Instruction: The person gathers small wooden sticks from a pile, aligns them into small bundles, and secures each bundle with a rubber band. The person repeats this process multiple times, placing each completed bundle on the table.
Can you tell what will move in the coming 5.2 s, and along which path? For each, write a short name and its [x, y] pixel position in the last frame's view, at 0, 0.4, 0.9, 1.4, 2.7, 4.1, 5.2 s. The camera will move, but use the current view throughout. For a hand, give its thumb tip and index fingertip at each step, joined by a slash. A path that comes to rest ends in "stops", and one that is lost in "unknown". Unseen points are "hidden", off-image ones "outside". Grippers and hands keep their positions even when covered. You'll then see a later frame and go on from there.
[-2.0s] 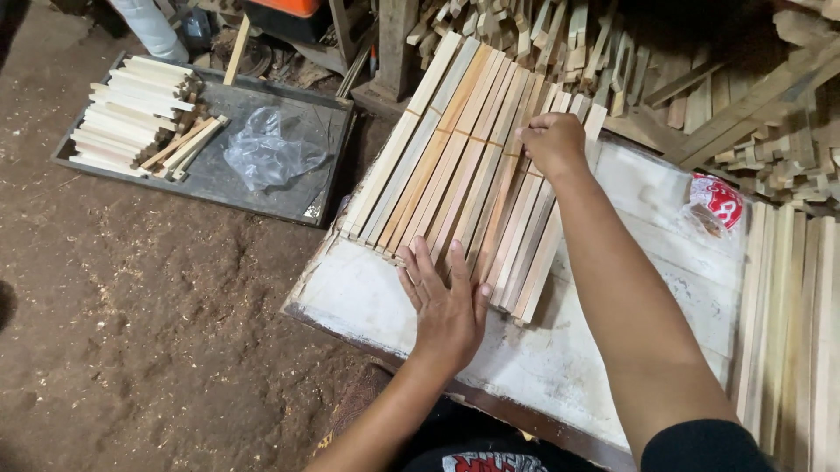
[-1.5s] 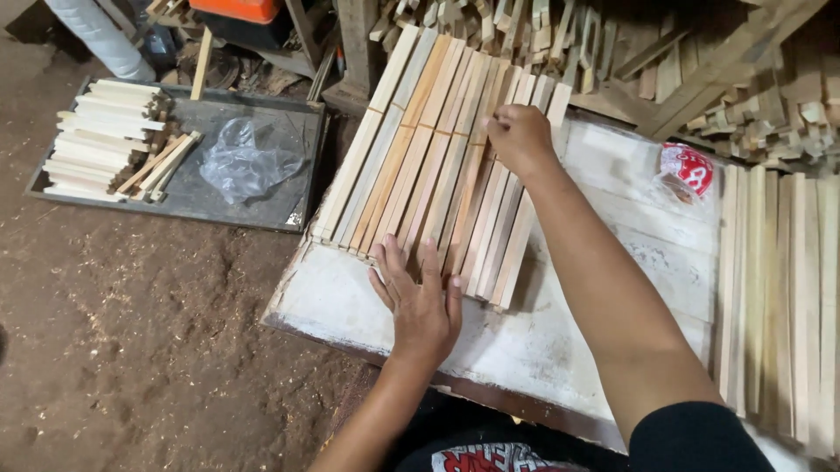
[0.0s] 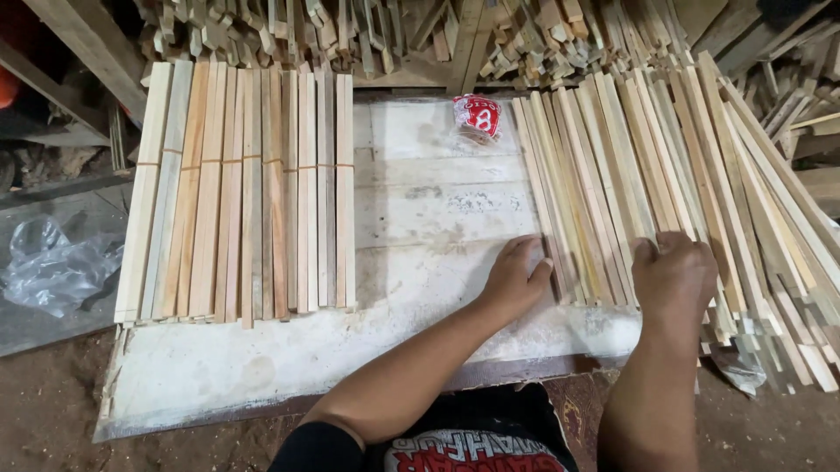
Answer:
pale cream wooden stick bundle: [627, 164] [595, 146] [447, 213] [446, 217] [448, 208] [430, 230] [444, 237]
small plastic bag with red label: [478, 119] [478, 119] [478, 119] [478, 119] [478, 119] [478, 119] [495, 117]
left hand: [548, 259]/[541, 241] [535, 237]/[530, 213] [449, 193]/[456, 198] [448, 194]/[455, 202] [451, 195]/[451, 191] [416, 186]/[428, 192] [433, 196]/[443, 194]
right hand: [645, 241]/[659, 240] [599, 255]/[611, 244] [656, 247]/[672, 240] [644, 250]/[656, 243] [470, 278]/[474, 258] [490, 160]/[477, 138] [500, 157]/[505, 156]

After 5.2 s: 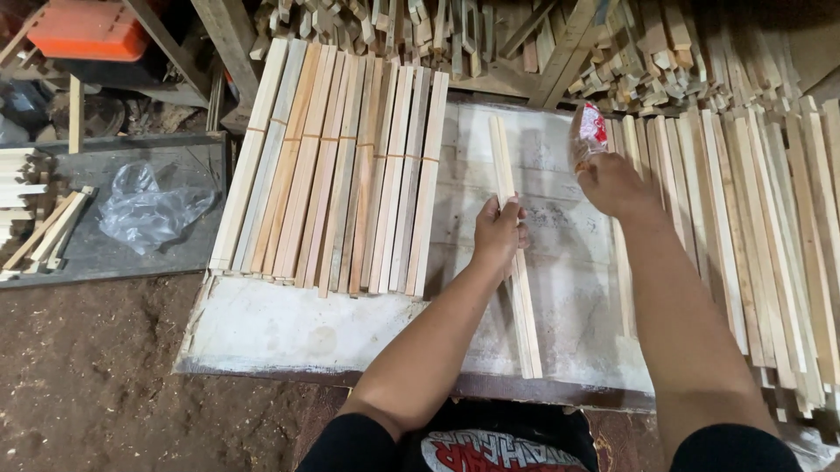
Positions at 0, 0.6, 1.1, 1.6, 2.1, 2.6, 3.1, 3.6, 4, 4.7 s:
pale cream wooden stick bundle: [514, 244] [515, 244] [518, 248] [520, 251] [525, 251] [547, 256] [548, 258] [531, 245] [543, 238] [552, 248]
small plastic bag with red label: [589, 132] [569, 138] stops
orange rubber band: hidden [586, 191] [579, 203] [561, 206] [547, 210] [573, 213] [590, 146] [541, 189] [547, 151] [571, 143]
left hand: [511, 202]/[521, 201] [517, 200]/[524, 201] [522, 202]/[529, 206] [531, 201]/[536, 219] [553, 215]/[544, 220] [575, 225]/[568, 236] [569, 216]/[573, 242] [536, 192]/[552, 214] [544, 196]/[558, 220] [566, 207]/[570, 232]
right hand: [583, 174]/[587, 174] [593, 190]/[593, 177] [585, 202]/[581, 195] [569, 209]/[571, 205] [561, 214]/[557, 211] [590, 209]/[585, 182] [591, 144]/[593, 126] [624, 168]/[610, 169] [559, 116]/[601, 71] [565, 103]/[554, 116]

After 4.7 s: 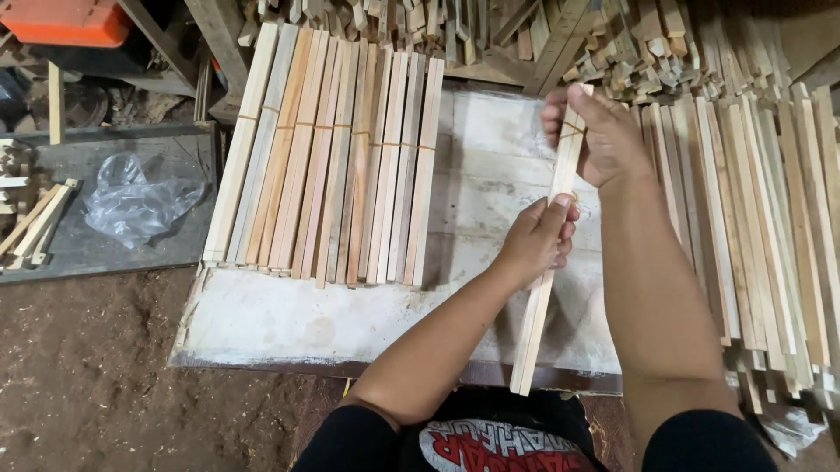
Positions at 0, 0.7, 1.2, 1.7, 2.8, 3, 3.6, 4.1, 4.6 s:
pale cream wooden stick bundle: [553, 236] [539, 231] [596, 202] [587, 208] [571, 213] [570, 215] [559, 185] [380, 167] [370, 159]
orange rubber band: [572, 130] [607, 142] [634, 150] [605, 178] [569, 208] [570, 208] [552, 192] [384, 147] [376, 141]
left hand: [566, 194]/[571, 220] [551, 186]/[558, 216] [559, 256]/[562, 280] [550, 266]/[559, 287] [546, 265]/[554, 289] [545, 266]/[554, 289] [502, 309]/[497, 292] [385, 295]/[361, 272] [367, 278]/[356, 265]
right hand: [567, 88]/[555, 102] [542, 158]/[528, 163] [638, 118]/[629, 131] [619, 151]/[602, 149] [578, 203]/[551, 210] [581, 202]/[560, 205] [556, 178]/[561, 185] [387, 139]/[402, 128] [379, 135]/[393, 123]

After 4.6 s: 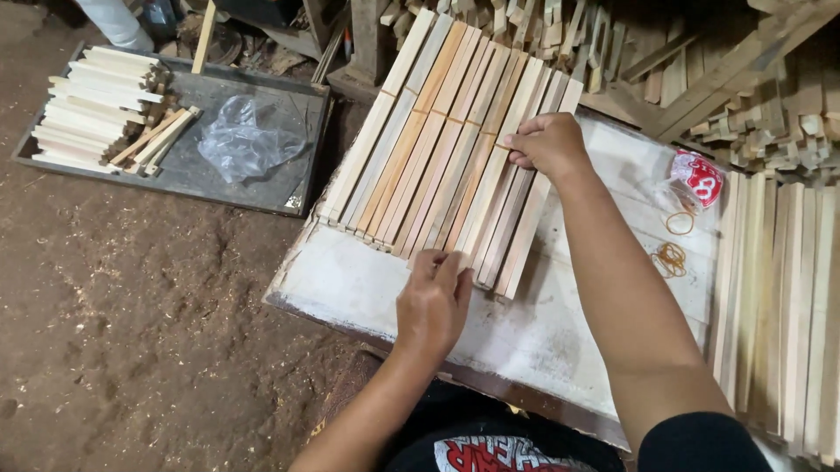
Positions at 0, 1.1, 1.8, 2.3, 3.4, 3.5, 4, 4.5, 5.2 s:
pinkish-tan wooden stick bundle: hidden [765, 267] [747, 272] [692, 270] [660, 247] [664, 241] [670, 232] [618, 250] [625, 249]
left hand: [468, 276]/[461, 260] [675, 361]/[673, 343] [709, 347]/[705, 340] [685, 280]/[682, 283] [668, 256]/[665, 255] [663, 255]/[661, 253] [666, 253]/[661, 244] [629, 213]/[634, 211] [632, 214]/[639, 216]
right hand: [511, 141]/[523, 134] [715, 354]/[743, 352] [724, 375]/[723, 373] [713, 373]/[735, 376] [653, 337]/[659, 330] [640, 337]/[644, 329] [621, 337]/[613, 328] [602, 380]/[593, 365] [608, 379]/[595, 370]

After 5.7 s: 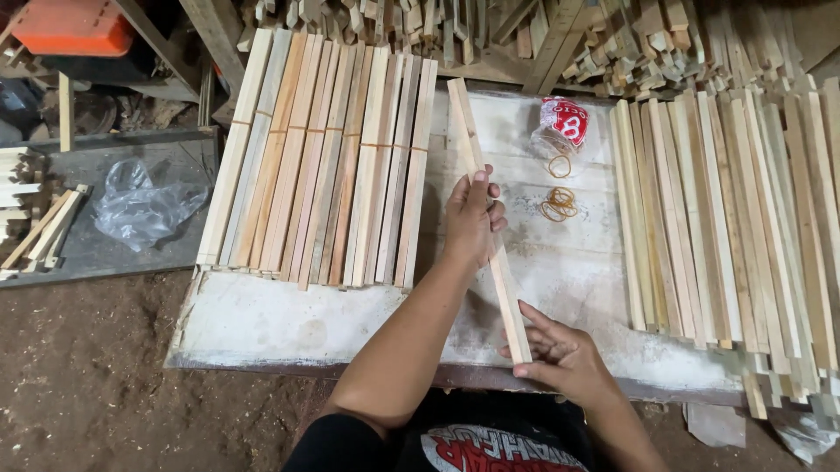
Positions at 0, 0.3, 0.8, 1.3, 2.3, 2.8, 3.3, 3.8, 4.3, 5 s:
pinkish-tan wooden stick bundle: [488, 220] [481, 217] [490, 223] [501, 233] [513, 244] [518, 241] [530, 259] [508, 235] [520, 238] [534, 250]
orange rubber band: [559, 165] [559, 165] [548, 178] [550, 177] [535, 208] [561, 165] [587, 147] [558, 152] [530, 157] [565, 141]
left hand: [481, 172]/[491, 171] [473, 169]/[481, 167] [488, 177]/[501, 177] [499, 185]/[518, 191] [541, 208]/[537, 212] [536, 198]/[544, 220] [555, 222]/[561, 245] [516, 187]/[531, 208] [529, 194]/[545, 213] [553, 213]/[556, 236]
right hand: [513, 371]/[523, 304] [513, 366]/[516, 300] [568, 176]/[565, 172] [570, 174]/[575, 174] [554, 198]/[568, 224] [574, 170]/[586, 144] [571, 140]/[572, 131] [558, 200]/[562, 162] [549, 125]/[599, 89] [553, 103]/[557, 93]

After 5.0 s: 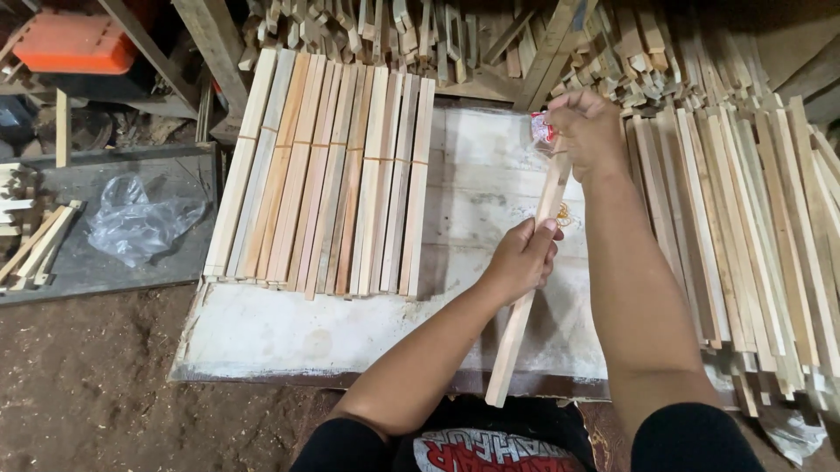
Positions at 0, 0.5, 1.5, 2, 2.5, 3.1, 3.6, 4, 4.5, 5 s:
pinkish-tan wooden stick bundle: [534, 256] [528, 252] [581, 217] [549, 235] [538, 233] [522, 236] [518, 231] [511, 231] [408, 177] [380, 177]
orange rubber band: [560, 152] [581, 154] [632, 159] [580, 196] [552, 208] [536, 213] [522, 217] [516, 216] [416, 148] [389, 151]
left hand: [551, 219]/[555, 241] [540, 212]/[554, 230] [547, 270]/[544, 290] [515, 288]/[522, 309] [508, 288]/[515, 310] [501, 285]/[505, 313] [498, 280]/[502, 308] [494, 280]/[502, 303] [386, 310]/[372, 289] [377, 298]/[365, 290]
right hand: [549, 117]/[552, 108] [539, 143]/[516, 165] [674, 105]/[653, 111] [615, 151]/[586, 150] [575, 179]/[546, 179] [528, 218]/[514, 219] [526, 220]/[512, 214] [524, 194]/[525, 202] [416, 133]/[425, 129] [391, 142]/[404, 129]

